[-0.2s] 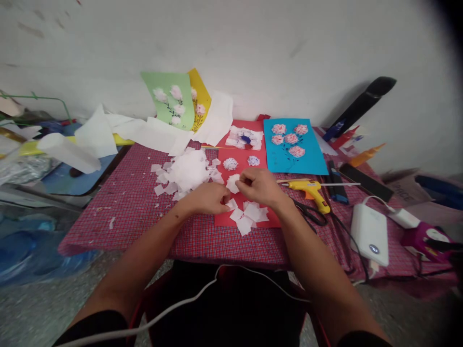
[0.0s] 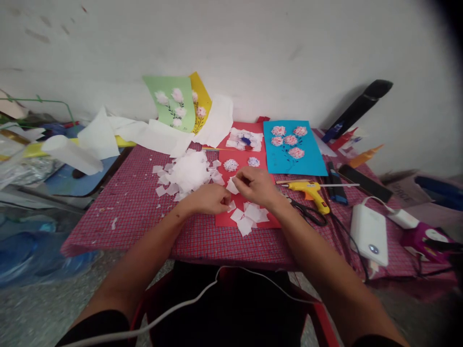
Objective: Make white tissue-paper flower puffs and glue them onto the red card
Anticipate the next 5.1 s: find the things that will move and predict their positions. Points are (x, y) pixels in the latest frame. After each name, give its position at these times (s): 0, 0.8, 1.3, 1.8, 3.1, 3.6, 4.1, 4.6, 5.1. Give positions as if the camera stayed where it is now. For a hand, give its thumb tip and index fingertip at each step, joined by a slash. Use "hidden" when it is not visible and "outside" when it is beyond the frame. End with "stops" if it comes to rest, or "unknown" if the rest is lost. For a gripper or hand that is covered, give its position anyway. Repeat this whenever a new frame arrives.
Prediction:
white tissue square: (231, 205) (236, 180) stops
left hand: (226, 208)/(225, 210) (231, 185)/(231, 186) (234, 187)/(237, 177) (236, 181)/(233, 185) (237, 186)/(236, 187) (236, 184)/(233, 187) (235, 180)/(235, 186) (237, 185)/(235, 186) (235, 185)/(235, 185)

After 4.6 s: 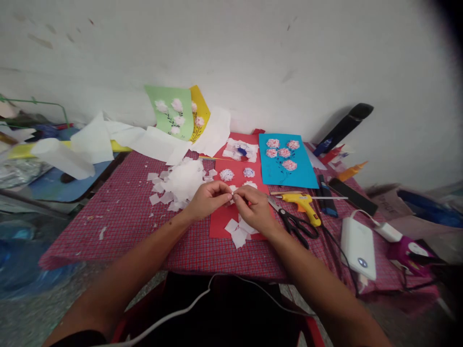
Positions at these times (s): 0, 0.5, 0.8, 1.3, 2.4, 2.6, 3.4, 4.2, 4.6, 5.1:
left hand: (232, 196)/(231, 196) (230, 196)/(231, 196) (230, 196)/(233, 197) (231, 196)/(231, 195) (230, 192)/(228, 194) (231, 193)/(230, 194) (231, 191)/(228, 194) (227, 187)/(225, 190) (227, 186)/(224, 187) (231, 194)/(226, 195)
right hand: (237, 196)/(234, 202) (234, 198)/(231, 200) (236, 196)/(234, 201) (237, 195)/(233, 201) (232, 197)/(230, 192) (233, 195)/(231, 195) (233, 195)/(233, 195) (243, 185)/(246, 192) (243, 186)/(247, 193) (239, 189)/(243, 195)

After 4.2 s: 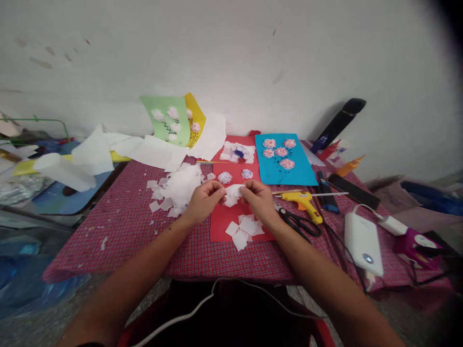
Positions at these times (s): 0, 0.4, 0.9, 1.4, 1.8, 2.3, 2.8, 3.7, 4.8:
right hand: (241, 187)/(245, 194) (241, 188)/(246, 194) (237, 191)/(242, 197) (236, 190)/(240, 196) (232, 195)/(241, 204) (236, 194)/(240, 202) (237, 196)/(247, 203) stops

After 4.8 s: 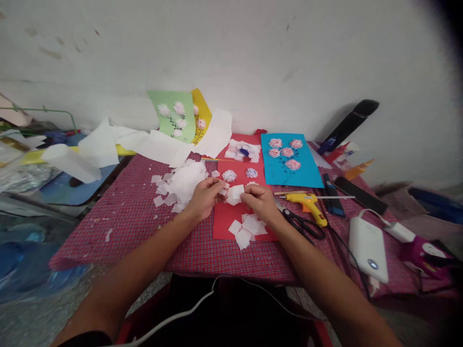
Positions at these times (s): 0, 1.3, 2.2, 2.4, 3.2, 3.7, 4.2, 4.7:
left hand: (228, 183)/(223, 186) (235, 195)/(238, 194) (234, 196)/(235, 198) stops
right hand: (242, 196)/(249, 203) (238, 198)/(241, 205) (238, 202)/(241, 208) (237, 202)/(240, 208) (239, 198)/(242, 203) stops

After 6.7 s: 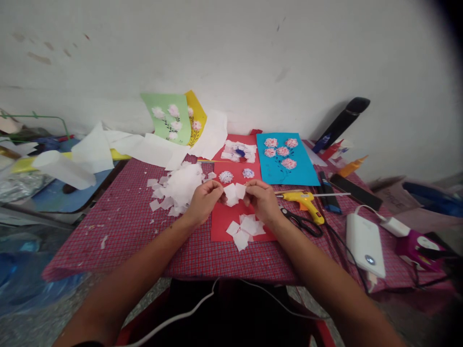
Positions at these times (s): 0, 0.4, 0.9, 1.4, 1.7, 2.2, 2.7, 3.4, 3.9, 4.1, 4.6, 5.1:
white tissue square: (229, 191) (228, 187) (222, 185) (233, 194) (233, 195) hidden hidden hidden hidden hidden hidden hidden
white tissue square: (240, 191) (244, 185) (230, 196) hidden hidden hidden hidden hidden hidden hidden hidden hidden
white tissue square: hidden hidden hidden hidden hidden (244, 209) (247, 189) (248, 189) (248, 187) (248, 187) hidden hidden
white tissue square: hidden hidden hidden hidden hidden hidden (244, 221) (248, 220) (243, 206) (241, 203) (239, 198) (236, 194)
left hand: (224, 189)/(222, 193) (223, 188)/(220, 191) (217, 186)/(217, 189) (229, 200)/(231, 201) (227, 196)/(233, 193) (231, 202)/(234, 203) (242, 227)/(242, 226) (243, 226)/(247, 225) (236, 205)/(236, 209) (235, 203)/(233, 205) (235, 202)/(231, 202) (234, 201)/(233, 195)
right hand: (246, 189)/(246, 191) (252, 187)/(252, 186) (239, 197)/(239, 200) (241, 196)/(245, 203) (244, 219)/(237, 222) (249, 212)/(246, 214) (250, 191)/(252, 196) (251, 184)/(255, 190) (249, 185)/(248, 198) (245, 200)/(248, 203) (242, 196)/(249, 202) (240, 197)/(244, 199)

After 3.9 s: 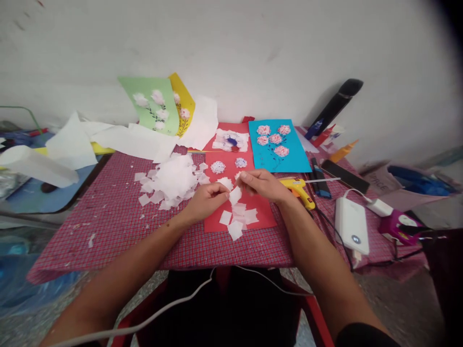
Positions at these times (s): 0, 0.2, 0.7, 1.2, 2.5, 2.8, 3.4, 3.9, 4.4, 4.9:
white tissue square: (235, 196) (233, 193) (230, 188) (228, 184) (228, 184) (225, 182) (224, 183) (223, 184) (225, 184) (221, 183)
left hand: (228, 195)/(228, 200) (227, 193)/(225, 196) (227, 192)/(222, 192) (226, 191)/(224, 185) (229, 190)/(228, 195) (225, 185)/(223, 191) (218, 175)/(225, 189) (227, 190)/(221, 191) (227, 190)/(223, 192) (222, 187)/(217, 188)
right hand: (240, 175)/(240, 187) (237, 189)/(239, 193) (234, 186)/(241, 192) (232, 186)/(236, 188) (230, 181)/(235, 187) (232, 177)/(233, 184) (229, 185)/(230, 190) (226, 190)/(227, 194) (231, 183)/(233, 186) (240, 171)/(242, 177)

